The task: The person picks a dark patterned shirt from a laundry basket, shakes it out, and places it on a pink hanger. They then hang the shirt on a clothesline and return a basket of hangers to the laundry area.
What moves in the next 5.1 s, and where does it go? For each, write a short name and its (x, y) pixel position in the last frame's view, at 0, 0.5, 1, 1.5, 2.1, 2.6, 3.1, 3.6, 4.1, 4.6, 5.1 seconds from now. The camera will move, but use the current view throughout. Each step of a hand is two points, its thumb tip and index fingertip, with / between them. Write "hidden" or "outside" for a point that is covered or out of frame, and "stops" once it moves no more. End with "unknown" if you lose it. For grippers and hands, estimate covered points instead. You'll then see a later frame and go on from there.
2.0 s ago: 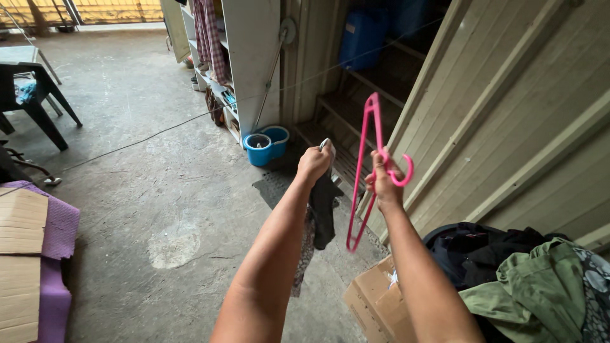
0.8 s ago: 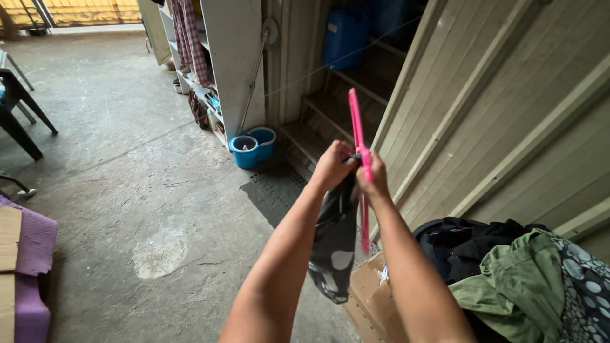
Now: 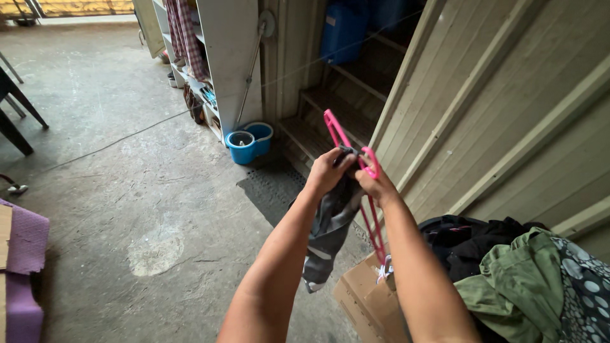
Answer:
dark patterned shirt: (332, 217) (325, 212) (329, 213) (335, 211) (322, 224) (325, 234) (332, 230) (357, 213) (375, 204) (381, 202) (380, 199)
pink plastic hanger: (364, 176) (405, 148) (401, 176) (387, 189) (377, 149) (353, 164) (367, 178) (394, 172) (401, 169) (425, 172) (409, 157)
left hand: (353, 160)/(346, 159) (302, 202)/(298, 197) (326, 164)/(321, 174) (334, 153)/(329, 160) (333, 142)/(329, 160) (345, 138)/(337, 163) (320, 151)/(321, 146) (323, 139)/(321, 124) (328, 148)/(335, 132) (367, 138)/(382, 125) (375, 157)/(386, 146)
right hand: (356, 173)/(361, 149) (404, 145)/(402, 138) (392, 167)/(398, 161) (376, 174)/(384, 177) (416, 153)/(382, 155) (391, 155)/(374, 178) (391, 166)/(390, 187) (414, 157)/(418, 176) (416, 160)/(419, 177) (413, 163)/(429, 161) (398, 147)/(402, 163)

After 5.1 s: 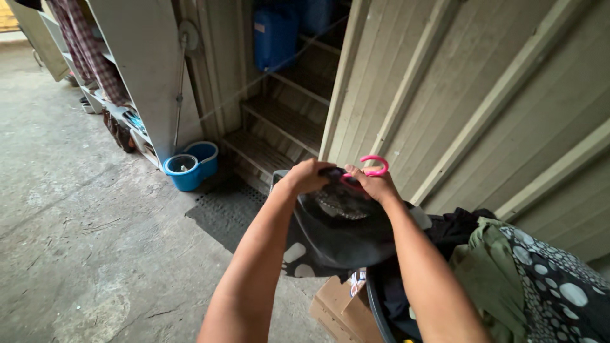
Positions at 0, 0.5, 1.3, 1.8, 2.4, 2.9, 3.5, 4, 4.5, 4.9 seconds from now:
dark patterned shirt: (338, 227) (317, 214) (303, 214) (295, 218) (289, 223) (290, 229) (296, 221) (298, 225) (308, 226) (309, 220)
pink plastic hanger: (360, 177) (339, 168) (312, 143) (304, 148) (307, 157) (300, 158) (302, 160) (309, 162) (317, 157) (317, 157)
left hand: (326, 181)/(335, 166) (300, 174)/(305, 160) (271, 156)/(280, 143) (267, 164)/(271, 147) (251, 171)/(256, 152) (215, 160)/(217, 155) (291, 152)/(291, 147) (300, 156)/(300, 150) (272, 161)/(272, 152) (285, 159)/(283, 149)
right hand: (348, 169)/(354, 183) (354, 178)/(369, 153) (372, 183)/(363, 154) (373, 169)/(385, 145) (361, 179)/(367, 178) (361, 173)/(366, 167) (361, 170)/(362, 167) (349, 175)/(354, 166) (360, 171)/(367, 164) (356, 169)/(365, 165)

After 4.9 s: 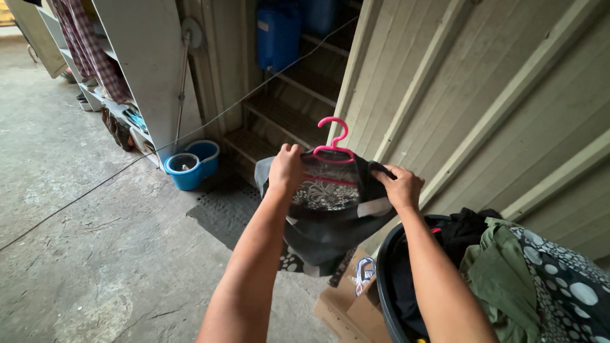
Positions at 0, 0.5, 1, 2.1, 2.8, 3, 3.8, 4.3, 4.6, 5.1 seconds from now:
dark patterned shirt: (326, 221) (316, 213) (316, 202) (314, 165) (308, 154) (311, 159) (302, 134) (309, 153) stops
pink plastic hanger: (333, 158) (345, 147) (342, 144) (328, 102) (310, 106) (310, 110) (303, 106) stops
left hand: (302, 160)/(300, 150) (286, 175)/(266, 147) (305, 153)/(291, 127) (310, 147)/(284, 136) (304, 155)/(281, 146) (307, 157)/(287, 150) (316, 167)/(295, 160) (350, 182)/(330, 176) (395, 197)/(376, 186) (458, 258)/(444, 245)
right hand: (374, 171)/(382, 167) (380, 167)/(395, 170) (374, 163)/(389, 167) (363, 138)/(369, 138) (338, 136)/(341, 139) (337, 142)/(340, 142) (342, 158)/(347, 154) (370, 180)/(371, 181) (406, 195)/(409, 197) (474, 259)/(484, 265)

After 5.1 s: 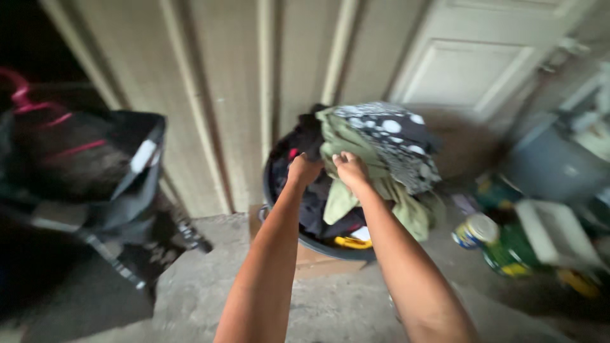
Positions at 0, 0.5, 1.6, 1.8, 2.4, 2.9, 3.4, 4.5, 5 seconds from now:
left hand: (324, 162)/(309, 159) (412, 201)/(391, 185) (475, 249)/(454, 235) (509, 291)/(489, 263) outside outside outside outside outside
right hand: (334, 156)/(342, 154) (423, 199)/(430, 198) (490, 256)/(493, 253) (524, 299)/(525, 298) outside outside unknown

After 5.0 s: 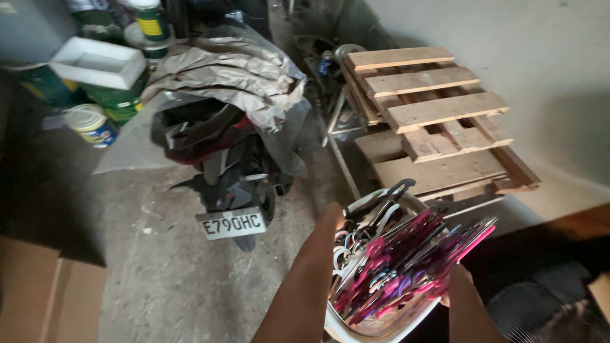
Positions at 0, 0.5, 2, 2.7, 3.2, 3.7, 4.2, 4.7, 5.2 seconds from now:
white basket of hangers: (391, 269) (360, 235) outside outside outside outside outside outside outside
left hand: (342, 219)/(339, 214) (296, 180)/(292, 176) outside unknown
right hand: (449, 256)/(443, 269) (425, 193)/(418, 194) (18, 96)/(15, 93) outside outside unknown

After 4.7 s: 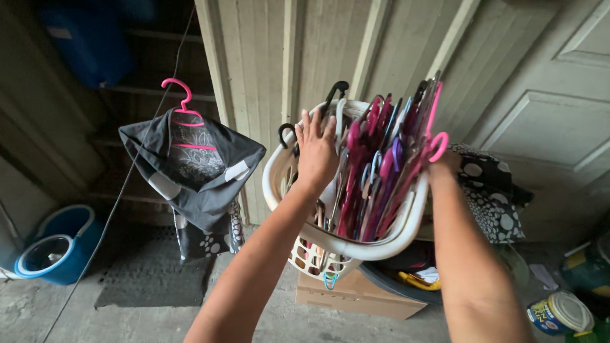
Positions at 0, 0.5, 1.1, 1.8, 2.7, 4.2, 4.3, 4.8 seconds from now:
white basket of hangers: (348, 189) (355, 184) (365, 186) (369, 189) (368, 160) (378, 156) stops
left hand: (328, 144)/(334, 114) (369, 239)/(347, 188) (373, 256)/(365, 231) (324, 163)/(307, 146) (330, 136)/(333, 129) (346, 123)/(341, 115) (353, 120)/(347, 111) (348, 110)/(331, 99)
right hand: (425, 145)/(425, 144) (427, 145)/(428, 143) (434, 169)/(435, 165) (423, 189)/(419, 186) (417, 166)/(413, 161) (416, 174)/(419, 173) (419, 172)/(420, 172) (411, 173)/(418, 176)

